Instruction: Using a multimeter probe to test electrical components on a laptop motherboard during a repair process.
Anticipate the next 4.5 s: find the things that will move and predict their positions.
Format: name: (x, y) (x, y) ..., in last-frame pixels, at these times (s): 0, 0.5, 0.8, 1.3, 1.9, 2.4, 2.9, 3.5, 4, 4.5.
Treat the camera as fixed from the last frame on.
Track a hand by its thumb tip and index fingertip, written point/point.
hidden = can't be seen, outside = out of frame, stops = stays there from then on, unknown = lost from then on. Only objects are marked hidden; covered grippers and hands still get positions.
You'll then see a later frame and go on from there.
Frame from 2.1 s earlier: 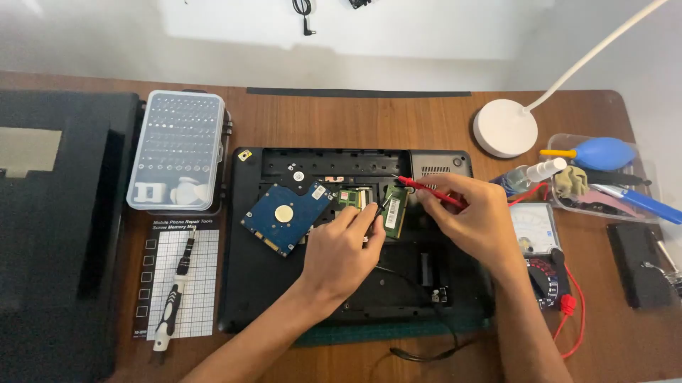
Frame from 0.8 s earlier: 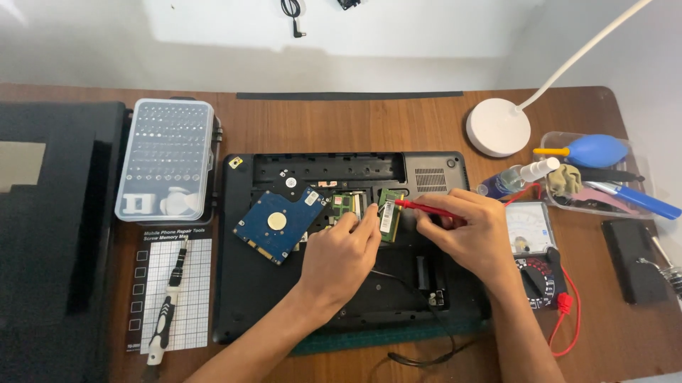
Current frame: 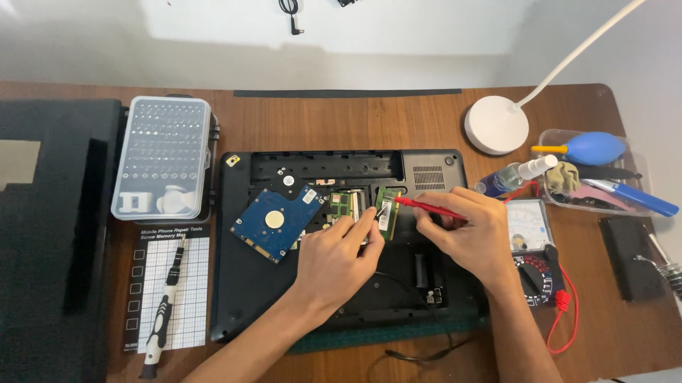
red multimeter probe: (427, 206) (424, 214) (424, 214) (427, 215) (427, 219) (431, 218) (427, 223) (427, 225) stops
black multimeter probe: (372, 221) (371, 225) (370, 228) (371, 229) (369, 232) (366, 233) (364, 237) (362, 239) stops
left hand: (372, 227)/(376, 212) (370, 229)/(374, 216) (369, 227)/(374, 216) (369, 232)/(374, 220) (368, 231)/(372, 222) (365, 232)/(369, 225) (364, 237)/(366, 234) (365, 235)/(366, 235) (366, 236)/(367, 236) (364, 240)/(362, 245)
right hand: (417, 209)/(416, 199) (416, 215)/(414, 208) (417, 216)/(415, 209) (420, 216)/(418, 209) (417, 221)/(417, 213) (421, 218)/(423, 211) (416, 223)/(418, 219) (416, 227)/(417, 221) (423, 224)/(423, 221) (422, 229)/(423, 227)

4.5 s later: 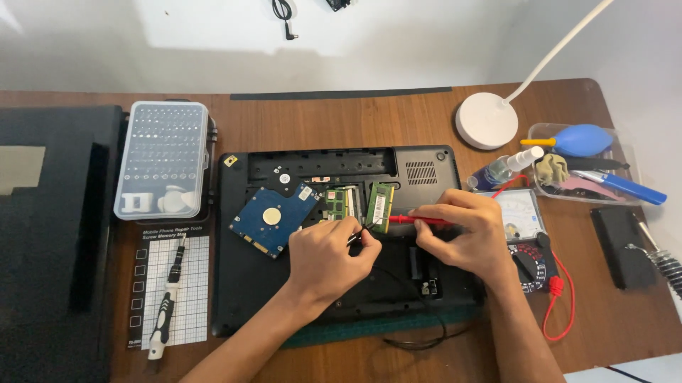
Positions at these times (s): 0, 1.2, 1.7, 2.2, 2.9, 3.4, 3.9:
red multimeter probe: (421, 220) (432, 198) (431, 199) (427, 200) (429, 196) (428, 203) (426, 205)
black multimeter probe: (356, 235) (374, 215) (380, 200) (380, 201) (380, 206) stops
left hand: (358, 233)/(356, 238) (381, 216)/(378, 204) (376, 205)/(381, 192) (375, 206)/(381, 193) (378, 209)/(383, 195) (375, 213)/(379, 204) (374, 212)/(375, 203)
right hand: (414, 220)/(415, 218) (429, 195)/(426, 193) (426, 196)/(424, 193) (422, 197)/(419, 193) (425, 195)/(422, 190) (423, 199)/(422, 196) (421, 202)/(421, 200)

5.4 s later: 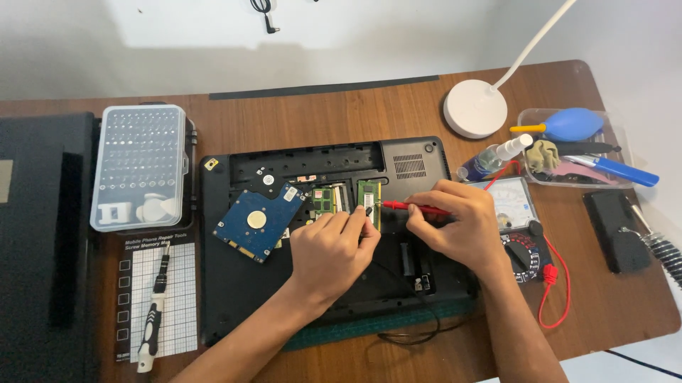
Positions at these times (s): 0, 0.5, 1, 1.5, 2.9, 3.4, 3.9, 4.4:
black multimeter probe: (367, 214) (369, 214) (369, 218) (369, 219) (368, 223) (359, 228) stops
left hand: (361, 219)/(363, 211) (364, 221)/(364, 213) (362, 226)/(362, 222) (362, 224)/(363, 221) (362, 228)/(363, 225) (359, 228)/(359, 226) (359, 234)/(356, 234) (361, 234)/(356, 234)

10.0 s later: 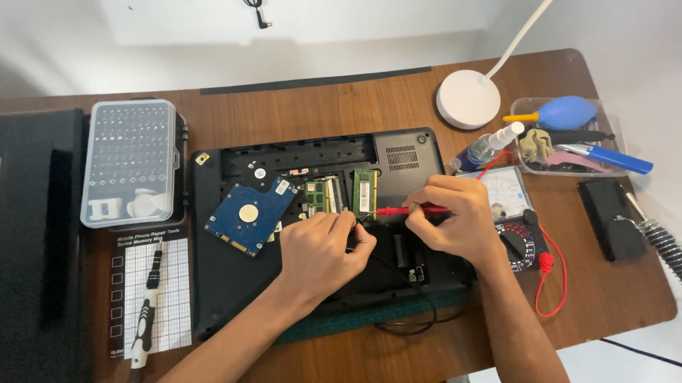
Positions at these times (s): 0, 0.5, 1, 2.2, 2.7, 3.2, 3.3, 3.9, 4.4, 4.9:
red multimeter probe: (408, 211) (409, 208) (406, 212) (406, 211) (399, 210) (399, 213) (400, 213) (397, 204) (393, 209) (394, 196)
black multimeter probe: (354, 227) (350, 228) (348, 230) (341, 226) (342, 223) (343, 224) (341, 225) (336, 218) (335, 220) (334, 208)
left hand: (352, 229)/(347, 232) (348, 230)/(344, 235) (346, 232)/(342, 235) (333, 230)/(332, 233) (334, 229)/(333, 230) (335, 231)/(334, 231) (334, 228)/(334, 230) (329, 221)/(329, 226) (328, 222)/(328, 227) (331, 207)/(332, 210)
right hand: (410, 202)/(409, 211) (413, 201)/(410, 208) (407, 204)/(405, 212) (410, 202)/(406, 211) (401, 202)/(400, 211) (401, 206)/(399, 214) (402, 203)/(401, 213) (398, 195)/(397, 202) (394, 199)/(393, 207) (397, 190)/(390, 192)

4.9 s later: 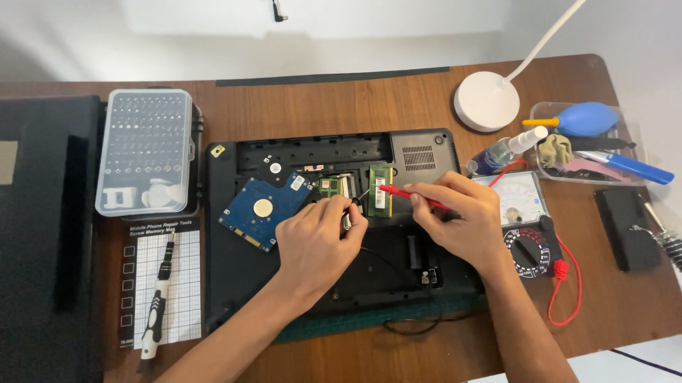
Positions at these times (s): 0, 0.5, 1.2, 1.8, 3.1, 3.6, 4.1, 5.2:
black multimeter probe: (351, 207) (355, 208) (356, 201) (358, 201) (364, 193) stops
left hand: (348, 206)/(348, 209) (350, 207)/(349, 210) (354, 202)/(354, 200) (356, 203)/(354, 200) (365, 201)/(360, 190) (363, 206)/(361, 191) (363, 207)/(363, 191) (361, 202)/(359, 195)

